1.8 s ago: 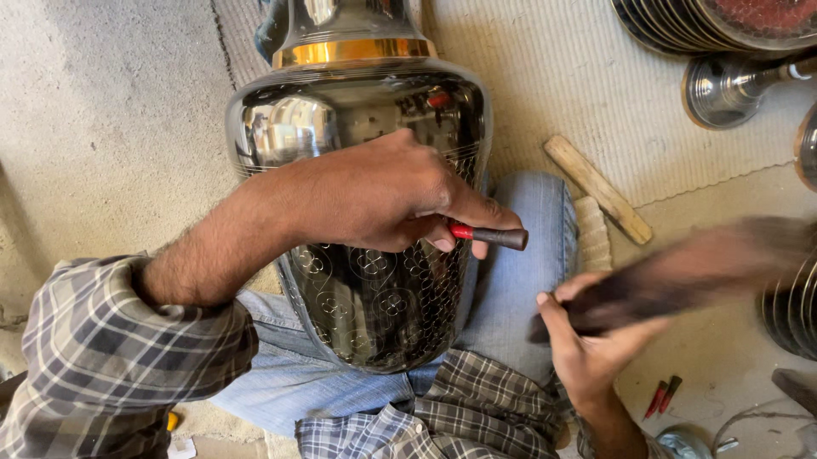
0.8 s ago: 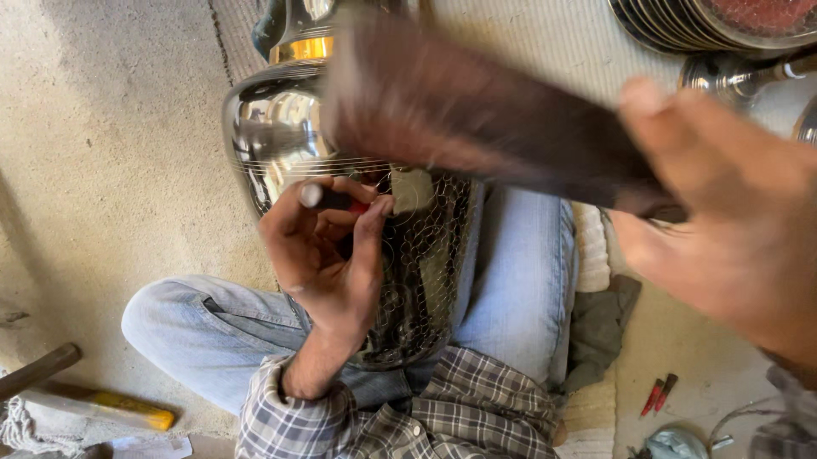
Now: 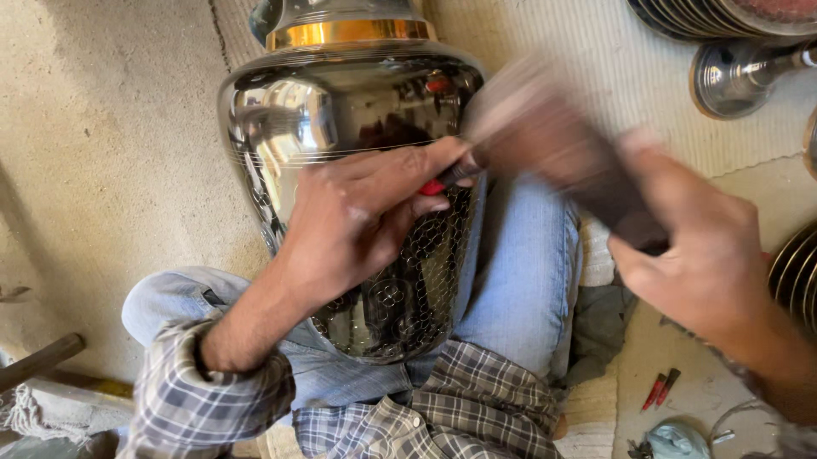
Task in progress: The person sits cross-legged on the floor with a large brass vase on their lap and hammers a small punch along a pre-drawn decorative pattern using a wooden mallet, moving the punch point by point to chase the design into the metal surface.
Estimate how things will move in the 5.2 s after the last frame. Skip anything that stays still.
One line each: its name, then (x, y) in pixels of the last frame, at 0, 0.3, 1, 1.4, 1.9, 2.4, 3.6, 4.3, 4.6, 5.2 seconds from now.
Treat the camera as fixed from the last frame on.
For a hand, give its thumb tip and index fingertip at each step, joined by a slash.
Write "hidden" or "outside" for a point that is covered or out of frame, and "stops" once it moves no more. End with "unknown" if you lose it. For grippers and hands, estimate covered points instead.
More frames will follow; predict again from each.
small metal punch with red band: (449, 177) (477, 195) (498, 208) (488, 189) (422, 166) (363, 176) (493, 206) (503, 212) (500, 217) (466, 152)
dark wooden mallet stick: (568, 156) (642, 191) (672, 253) (617, 207) (692, 111) (496, 99) (602, 225) (617, 246) (587, 254) (577, 132)
left hand: (437, 190)/(459, 144) (433, 205)/(493, 180) (466, 223)/(528, 199) (448, 212)/(507, 171) (426, 177)/(433, 128) (395, 184)/(356, 155) (445, 214)/(508, 191) (462, 221)/(522, 201) (452, 226)/(522, 216) (444, 168)/(475, 121)
right hand: (608, 219)/(627, 136) (574, 264)/(656, 191) (557, 286)/(682, 249) (554, 263)/(634, 201) (600, 208)/(708, 98) (614, 170)/(570, 76) (542, 292)/(616, 224) (535, 298)/(633, 245) (531, 294)/(605, 244) (582, 220)/(631, 135)

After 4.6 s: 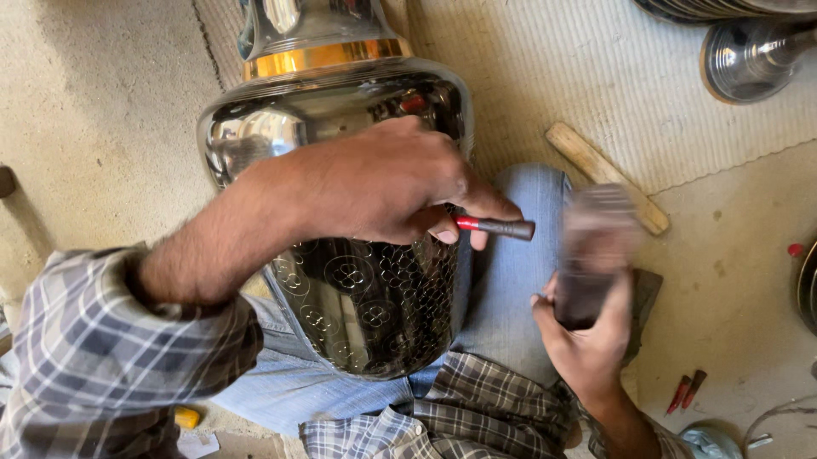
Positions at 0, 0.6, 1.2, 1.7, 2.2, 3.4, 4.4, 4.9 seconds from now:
small metal punch with red band: (494, 227) (450, 166) (375, 194) (336, 198) (389, 144) (432, 155) (353, 173) hidden
dark wooden mallet stick: (594, 258) (571, 133) (478, 139) (601, 73) (645, 159) (615, 112) (409, 69) (394, 176)
left hand: (446, 238)/(516, 225) (430, 182)/(455, 135) (388, 189)/(377, 146) (372, 201)/(318, 179) (397, 165)/(385, 119) (406, 152)/(448, 117) (365, 184)/(338, 147) (359, 223)/(289, 198)
right hand: (537, 300)/(611, 246) (584, 224)/(627, 135) (624, 183)/(556, 85) (626, 167)/(587, 81) (563, 250)/(621, 165) (602, 214)/(674, 132) (613, 146)/(512, 49) (571, 158)/(384, 136)

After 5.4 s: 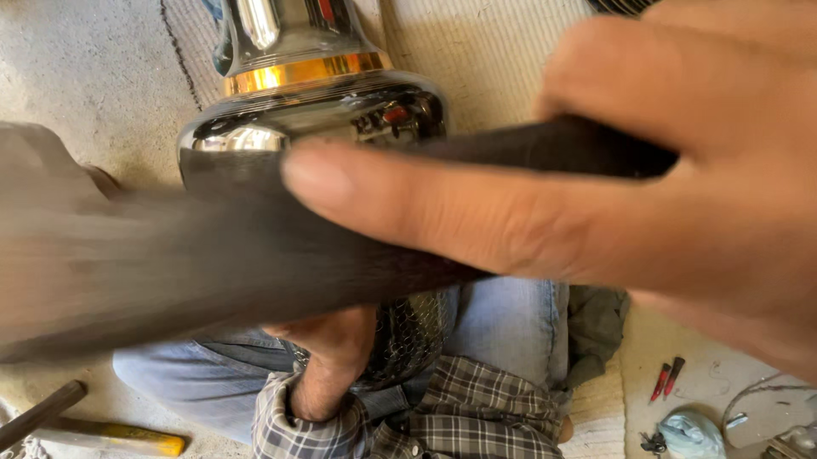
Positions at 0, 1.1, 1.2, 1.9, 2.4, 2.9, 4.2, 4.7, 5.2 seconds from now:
small metal punch with red band: hidden (460, 208) (463, 222) (446, 187) (366, 160) (317, 223) hidden hidden (360, 217)
dark wooden mallet stick: (281, 249) (544, 217) (634, 239) (609, 183) (508, 96) (585, 194) (315, 244) (400, 212) (446, 164)
left hand: (340, 240)/(246, 237) (420, 217)/(476, 186) (434, 230)/(481, 207) (420, 211)/(464, 165) (373, 178)/(356, 124) (358, 231)/(299, 201) (338, 251)/(273, 266) (350, 239)/(288, 228) (378, 220)/(353, 197)
right hand: (555, 202)/(384, 180) (539, 273)/(591, 221) (538, 288)/(621, 240) (555, 256)/(605, 191) (599, 187)/(612, 85) (523, 268)/(549, 249) (555, 248)/(411, 229) (606, 206)/(437, 175) (620, 215)/(538, 142)

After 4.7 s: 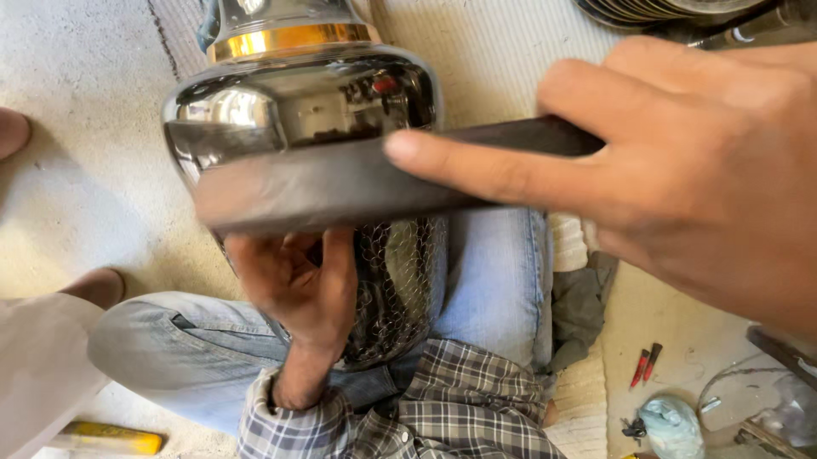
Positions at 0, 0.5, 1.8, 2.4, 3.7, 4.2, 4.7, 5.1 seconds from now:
small metal punch with red band: hidden (348, 192) (419, 165) (453, 214) (458, 196) (342, 182) (385, 180) (377, 166)
dark wooden mallet stick: (389, 176) (434, 137) (566, 216) (577, 212) (569, 242) (535, 131) (502, 144) (506, 163)
left hand: (338, 219)/(275, 204) (366, 197)/(342, 171) (406, 204)/(420, 130) (425, 224)/(472, 202) (402, 197)/(469, 181) (367, 193)/(330, 156) (389, 192)/(386, 144) (379, 176)/(377, 138)
right hand: (588, 172)/(427, 133) (600, 189)/(524, 109) (510, 283)/(570, 237) (509, 288)/(555, 231) (516, 279)/(600, 231) (573, 201)/(621, 144) (587, 209)/(571, 119) (559, 225)/(566, 147)

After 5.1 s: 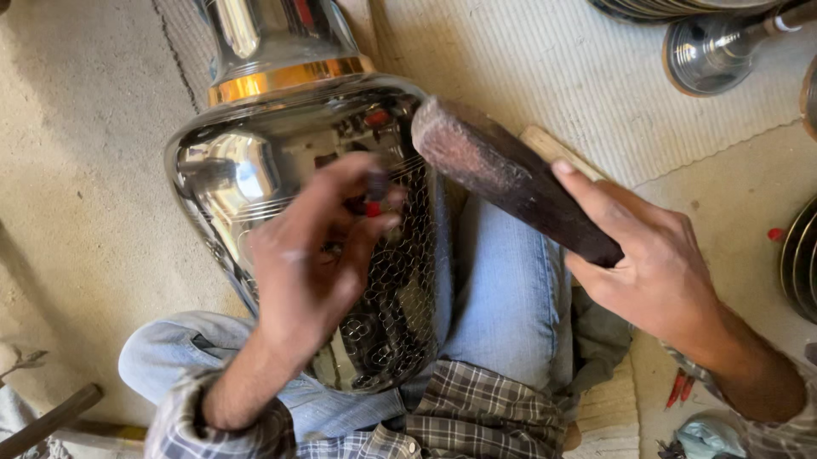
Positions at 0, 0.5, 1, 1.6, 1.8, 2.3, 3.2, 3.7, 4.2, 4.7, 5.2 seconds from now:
small metal punch with red band: (375, 194) (409, 197) (441, 201) (467, 254) (471, 231) (472, 248) (430, 200) (356, 203) (349, 193) (440, 197) (464, 215)
dark wooden mallet stick: (513, 181) (446, 175) (548, 179) (581, 273) (539, 272) (590, 279) (645, 144) (663, 114) (710, 104) (528, 198) (617, 250)
left hand: (379, 202)/(372, 167) (365, 221)/(329, 210) (416, 216)/(445, 182) (434, 264)/(493, 242) (436, 254)/(489, 230) (421, 257)/(488, 242) (399, 228)/(424, 176) (368, 213)/(345, 185) (367, 203)/(344, 171) (415, 214)/(444, 172) (432, 233)/(485, 211)
right hand: (574, 243)/(573, 166) (593, 189)/(567, 138) (570, 253)/(598, 176) (508, 323)/(574, 264) (499, 330)/(553, 263) (509, 325)/(560, 274) (545, 255)/(623, 169) (608, 220)/(632, 154) (613, 190)/(597, 97) (555, 264)/(590, 189) (538, 303)/(635, 235)

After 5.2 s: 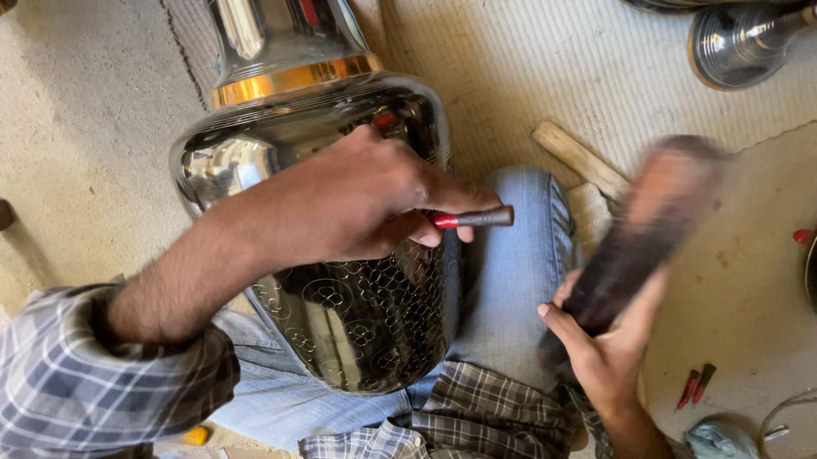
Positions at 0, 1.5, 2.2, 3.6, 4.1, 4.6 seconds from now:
small metal punch with red band: (474, 218) hidden (365, 171) (470, 210) (460, 202) (336, 149)
dark wooden mallet stick: (632, 252) (423, 159) (450, 57) (607, 241) (590, 215) (510, 141)
left hand: (441, 236)/(495, 215) (347, 214)/(310, 199) (379, 184)/(360, 147) (431, 227)/(482, 203) (422, 214)/(469, 191) (369, 166)/(332, 117)
right hand: (548, 304)/(651, 238) (572, 199)/(514, 122) (569, 150)/(501, 1) (538, 301)/(629, 235) (538, 285)/(587, 226) (565, 207)/(561, 130)

